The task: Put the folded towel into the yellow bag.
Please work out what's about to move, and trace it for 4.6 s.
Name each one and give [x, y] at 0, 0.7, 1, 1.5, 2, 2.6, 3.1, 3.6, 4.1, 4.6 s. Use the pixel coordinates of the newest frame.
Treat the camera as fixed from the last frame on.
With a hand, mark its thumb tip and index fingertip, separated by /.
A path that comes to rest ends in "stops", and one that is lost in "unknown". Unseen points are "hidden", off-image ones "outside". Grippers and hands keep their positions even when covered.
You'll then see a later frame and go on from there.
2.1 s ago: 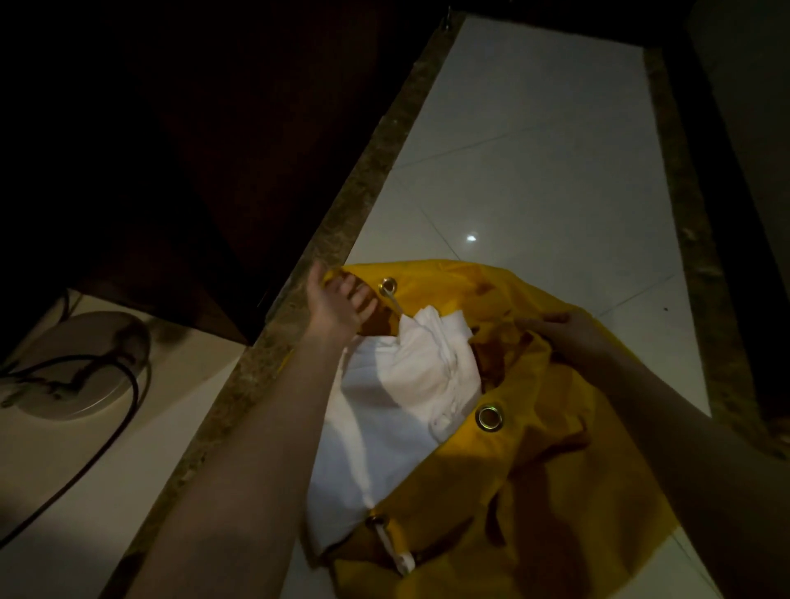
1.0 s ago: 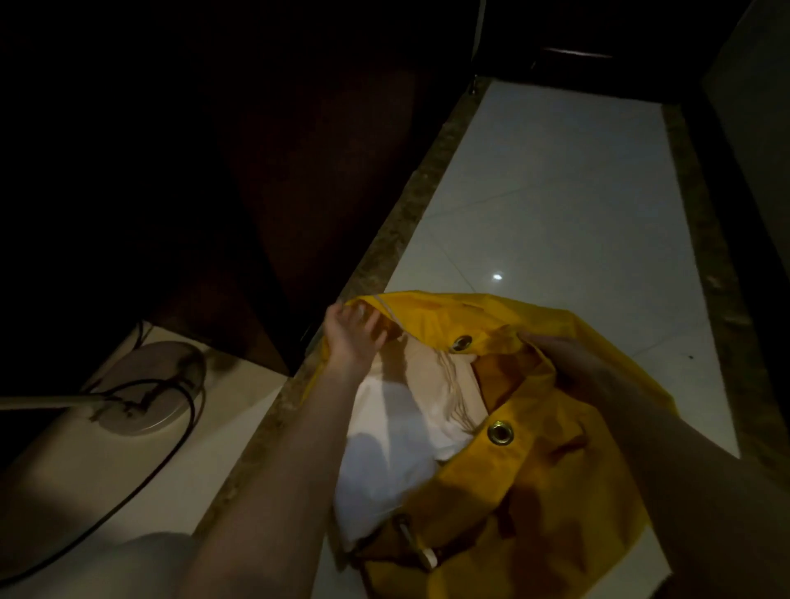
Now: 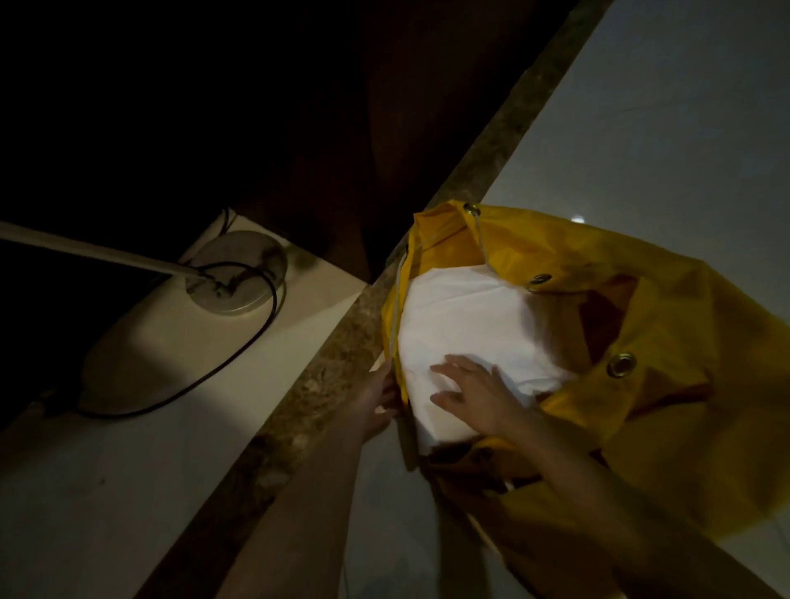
yellow bag with metal eyelets: [580, 377] [585, 360] [592, 362] [627, 372] [627, 372] [627, 372] [627, 372] [627, 372] [627, 372] hidden
folded white towel: [479, 346] [481, 330] [482, 332] [507, 328] [507, 328] [507, 328] [507, 328] [507, 328] hidden hidden
left hand: [396, 361]/[403, 378] [362, 363]/[372, 375] [384, 348]/[383, 372] [413, 336]/[393, 324] [474, 234]/[440, 212] unknown
right hand: [432, 391]/[432, 362] [464, 382]/[463, 340] [455, 373]/[464, 340] [465, 350]/[469, 325] [552, 242]/[557, 216] unknown

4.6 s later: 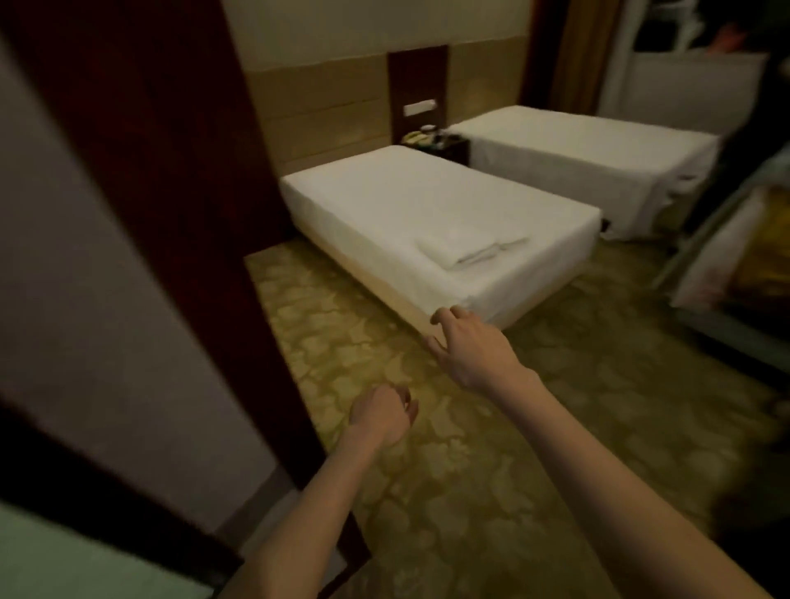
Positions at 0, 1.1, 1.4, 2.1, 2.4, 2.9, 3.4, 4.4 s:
folded white towel: [500, 236] [500, 236] [500, 236] [500, 236] [500, 236] [500, 236] [495, 235] [483, 133]
left hand: [417, 397]/[405, 401] [512, 227]/[502, 239] [539, 206]/[530, 216] [528, 186]/[524, 194] [514, 181]/[509, 188] [495, 188]/[487, 194] [491, 226]/[480, 242] [476, 125]/[466, 129]
right hand: [419, 329]/[431, 319] [531, 183]/[534, 184] [550, 184]/[553, 187] [542, 154]/[540, 157] [524, 153]/[523, 155] [507, 200]/[508, 203] [502, 222]/[510, 230] [487, 122]/[481, 125]

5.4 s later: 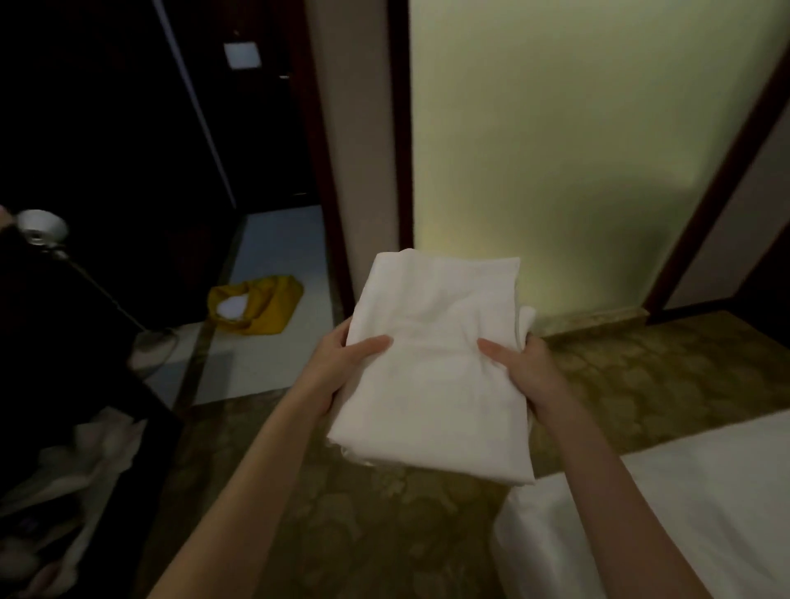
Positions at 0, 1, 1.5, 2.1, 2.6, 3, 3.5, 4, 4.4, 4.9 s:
folded white towel: [434, 364] [184, 229] [170, 196] [176, 167] [181, 174] [198, 213] [218, 272] [227, 297] [236, 306] [233, 305]
left hand: [391, 341]/[385, 322] [146, 221]/[141, 216] [141, 188]/[140, 182] [154, 161]/[151, 160] [165, 171]/[162, 171] [186, 213]/[177, 216] [211, 273]/[203, 277] [223, 296]/[216, 301] [228, 309]/[220, 312] [219, 305]/[212, 310]
right hand: [477, 339]/[488, 331] [204, 209]/[206, 203] [189, 185]/[192, 180] [188, 156]/[190, 155] [193, 166]/[196, 165] [209, 206]/[210, 206] [223, 263]/[226, 266] [228, 290]/[230, 290] [243, 298]/[245, 299] [233, 293]/[238, 289]

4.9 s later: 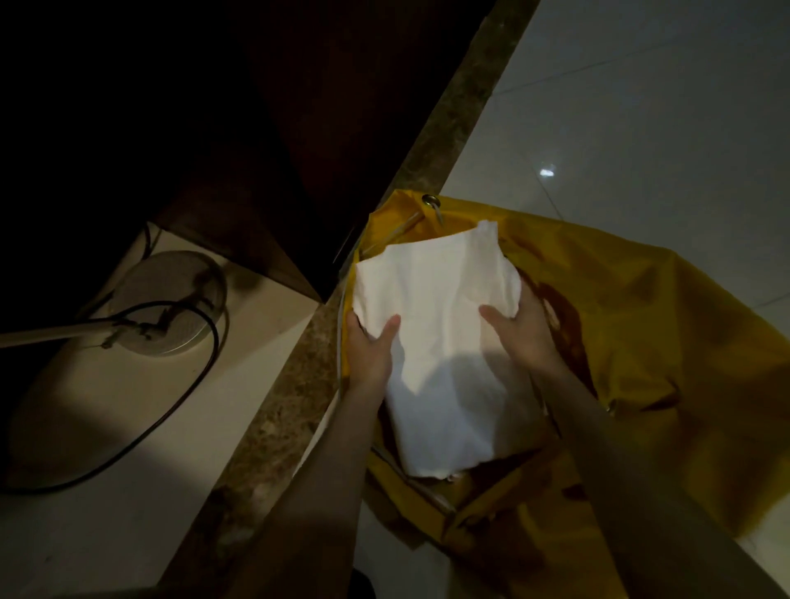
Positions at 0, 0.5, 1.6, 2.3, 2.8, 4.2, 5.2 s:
yellow bag with metal eyelets: [574, 383] [574, 383] [574, 383] [563, 398] [567, 396] hidden hidden
folded white towel: [444, 352] [443, 353] [441, 356] [456, 366] [440, 364] hidden hidden
left hand: [395, 318]/[362, 307] [432, 316]/[412, 278] [463, 339]/[451, 304] [484, 300]/[460, 291] [424, 346]/[425, 319] unknown
right hand: [477, 303]/[504, 273] [458, 290]/[468, 254] [472, 339]/[478, 314] [541, 240]/[546, 242] [497, 291]/[498, 291] unknown

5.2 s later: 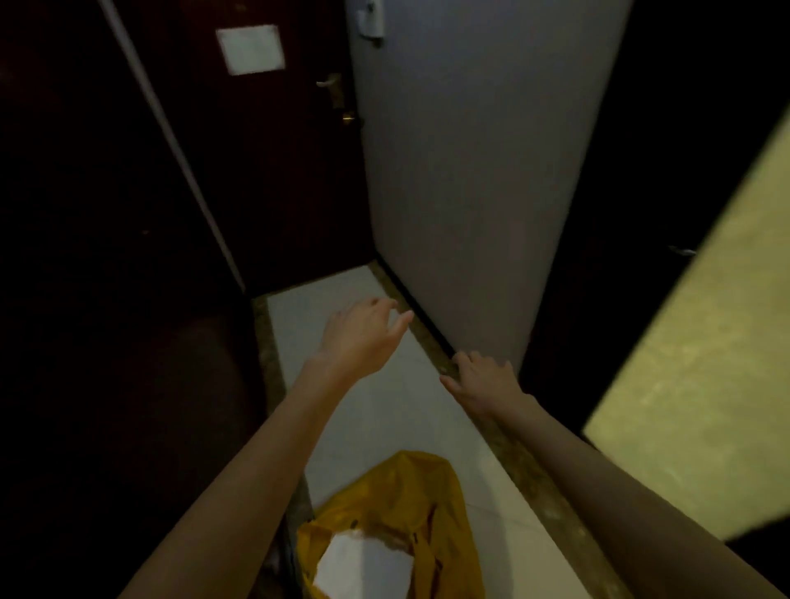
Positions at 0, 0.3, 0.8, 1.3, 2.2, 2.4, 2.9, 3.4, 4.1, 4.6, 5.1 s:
left hand: [408, 310]/[394, 298] [602, 363]/[581, 347] outside unknown
right hand: [442, 374]/[457, 363] [611, 408]/[628, 399] outside unknown

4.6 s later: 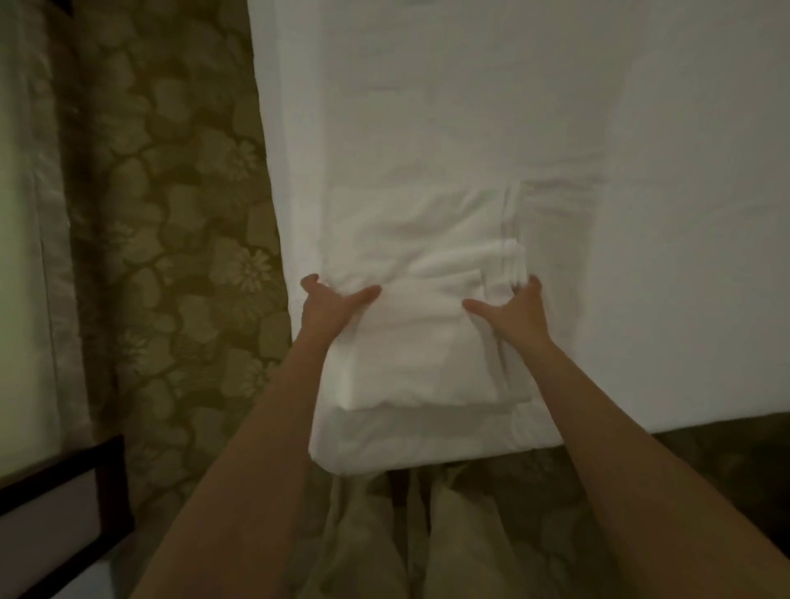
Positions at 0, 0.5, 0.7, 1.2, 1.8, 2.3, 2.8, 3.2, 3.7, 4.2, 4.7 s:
thick folded white towel: [422, 296] [423, 293] [423, 299] [362, 257] hidden hidden hidden hidden hidden hidden hidden
left hand: [379, 287]/[321, 277] [379, 292]/[362, 286] [375, 297]/[356, 285] [248, 229]/[227, 240] unknown
right hand: [460, 301]/[527, 277] [466, 305]/[476, 301] [462, 304]/[480, 293] [443, 240]/[485, 198] unknown

